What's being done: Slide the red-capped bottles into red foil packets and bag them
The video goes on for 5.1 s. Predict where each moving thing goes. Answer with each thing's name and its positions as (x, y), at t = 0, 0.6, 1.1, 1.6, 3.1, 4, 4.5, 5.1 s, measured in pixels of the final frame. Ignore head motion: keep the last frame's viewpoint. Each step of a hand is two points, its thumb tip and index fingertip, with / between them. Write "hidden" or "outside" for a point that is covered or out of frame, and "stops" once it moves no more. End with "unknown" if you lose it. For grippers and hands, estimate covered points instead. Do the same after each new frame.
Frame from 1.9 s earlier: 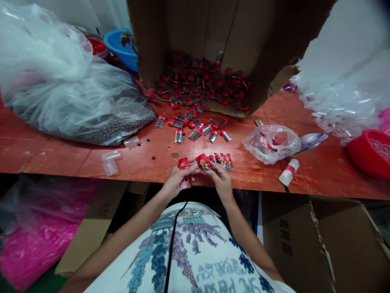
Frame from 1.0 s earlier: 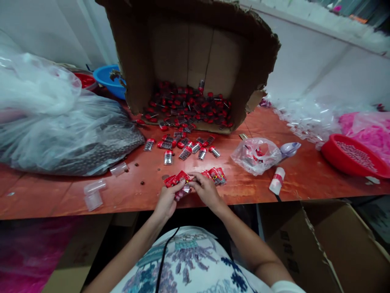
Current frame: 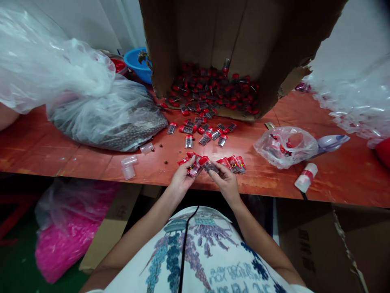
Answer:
red-capped bottle: (208, 165) (206, 169) (207, 169) (206, 169) (205, 168) (217, 167) stops
red-capped bottle: (222, 140) (222, 140) (222, 140) (222, 140) (222, 140) (222, 140) (221, 137) (208, 162)
left hand: (195, 157)/(194, 157) (201, 163)/(195, 159) (200, 162)/(193, 159) (204, 166)/(200, 163) (206, 173)/(202, 166) (207, 167)/(203, 164) (190, 159)/(188, 160) (190, 157)/(189, 158)
right hand: (211, 172)/(210, 162) (211, 175)/(207, 165) (213, 177)/(210, 166) (213, 176)/(211, 166) (212, 179)/(211, 167) (210, 171)/(208, 162) (220, 141)/(223, 135) (209, 168)/(208, 153)

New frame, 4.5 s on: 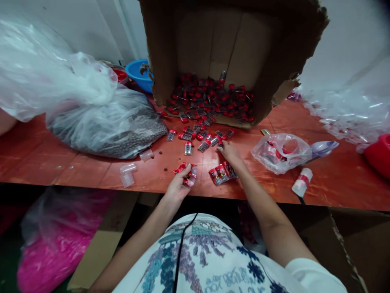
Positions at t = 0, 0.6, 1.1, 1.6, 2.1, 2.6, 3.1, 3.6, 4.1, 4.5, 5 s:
stack of red foil packets: (185, 172) (189, 172) (189, 171) (187, 167) (187, 169) (189, 170) (192, 167) (194, 169) (196, 170) (195, 170) (199, 170)
red-capped bottle: (219, 143) (209, 168) (209, 171) (204, 173) (205, 174) (206, 176) (207, 176) (207, 174) (212, 177) (214, 180) (214, 179)
left hand: (191, 166)/(188, 166) (190, 163)/(189, 164) (192, 164)/(191, 164) (199, 167)/(194, 166) (204, 175)/(197, 162) (207, 177)/(200, 164) (208, 173)/(200, 172) (211, 178)/(204, 175) (213, 179)/(207, 173) (211, 178)/(205, 176) (214, 179)/(204, 172)
right hand: (219, 147)/(222, 142) (209, 174)/(208, 159) (208, 178)/(207, 163) (206, 182)/(203, 169) (209, 182)/(208, 173) (209, 184)/(207, 174) (208, 185)/(206, 175) (210, 184)/(211, 177) (213, 185)/(214, 179) (210, 189)/(212, 177) (211, 189)/(214, 176)

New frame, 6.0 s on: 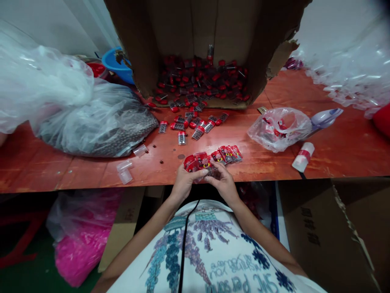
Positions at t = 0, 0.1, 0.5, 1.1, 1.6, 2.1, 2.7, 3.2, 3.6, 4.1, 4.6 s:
stack of red foil packets: (191, 164) (190, 165) (192, 165) (195, 168) (192, 168) (187, 168) (190, 170) (195, 170) (197, 171) (198, 169) (222, 166)
row of bottles in red packets: (227, 155) (227, 155) (227, 155) (227, 155) (227, 155) (227, 155) (227, 155) (227, 155) (227, 155) (229, 154) (241, 159)
left hand: (207, 171)/(202, 160) (207, 172)/(202, 162) (208, 171)/(204, 162) (210, 175)/(205, 165) (208, 175)/(206, 167) (204, 170)/(201, 167) (205, 173)/(204, 170) (209, 174)/(207, 171) (211, 176)/(210, 171) (212, 173)/(207, 167) (233, 175)/(227, 165)
right hand: (205, 178)/(208, 162) (206, 179)/(207, 163) (206, 181)/(210, 163) (206, 181)/(208, 163) (210, 177)/(209, 164) (207, 182)/(207, 166) (208, 182)/(208, 171) (211, 184)/(212, 169) (214, 184)/(215, 173) (219, 171)/(226, 154) (232, 162)/(236, 151)

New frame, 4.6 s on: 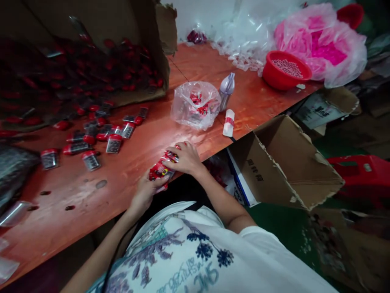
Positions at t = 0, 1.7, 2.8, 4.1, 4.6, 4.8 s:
stack of red foil packets: (157, 173) (194, 174) (76, 209) (73, 207) (68, 211) (66, 209)
red-capped bottle: (114, 143) (114, 143) (114, 143) (124, 181) (119, 188) (120, 190)
left hand: (171, 177)/(164, 168) (203, 174)/(199, 167) (85, 203)/(86, 198) (87, 195)/(85, 194) (85, 198)/(84, 196) (88, 199)/(85, 197)
right hand: (164, 164)/(167, 149) (242, 175)/(244, 174) (104, 191)/(93, 189) (118, 192)/(113, 176) (113, 201)/(112, 183) (113, 202)/(113, 190)

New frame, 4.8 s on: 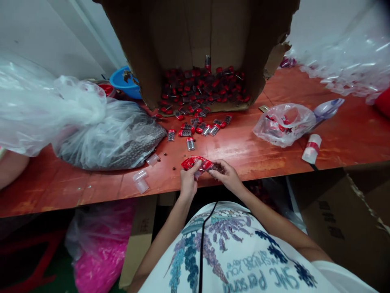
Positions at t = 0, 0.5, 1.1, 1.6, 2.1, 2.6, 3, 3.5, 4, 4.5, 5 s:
stack of red foil packets: (190, 164) (192, 164) (194, 166) (198, 166) (194, 171) (178, 173) (171, 176) (186, 169) (195, 166) (196, 164) (192, 161)
red-capped bottle: (211, 166) (213, 165) (208, 167) (209, 165) (229, 156) stops
red-capped bottle: (191, 143) (191, 143) (191, 143) (191, 143) (191, 143) (191, 143) (189, 148) (202, 165) (212, 164) stops
left hand: (202, 163)/(198, 161) (207, 165)/(202, 161) (208, 169)/(203, 166) (211, 169)/(207, 165) (203, 169)/(200, 164) (186, 168)/(183, 169) (175, 168)/(173, 170) (189, 161)/(187, 162) (199, 158)/(197, 160) (200, 156)/(199, 159) (201, 156)/(197, 158)
right hand: (211, 172)/(210, 164) (213, 170)/(210, 162) (212, 172)/(209, 163) (211, 175)/(208, 162) (229, 159)/(231, 151) (192, 164)/(186, 161) (187, 155)/(185, 150) (204, 170)/(200, 162) (215, 169)/(213, 160) (216, 169)/(214, 160) (215, 171)/(211, 163)

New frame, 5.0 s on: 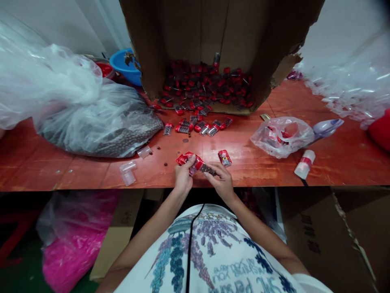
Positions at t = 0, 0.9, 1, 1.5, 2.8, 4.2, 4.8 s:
left hand: (196, 156)/(191, 158) (197, 159)/(192, 160) (198, 159)/(193, 160) (199, 161)/(194, 161) (199, 165)/(196, 163) (204, 168)/(199, 158) (207, 168)/(202, 158)

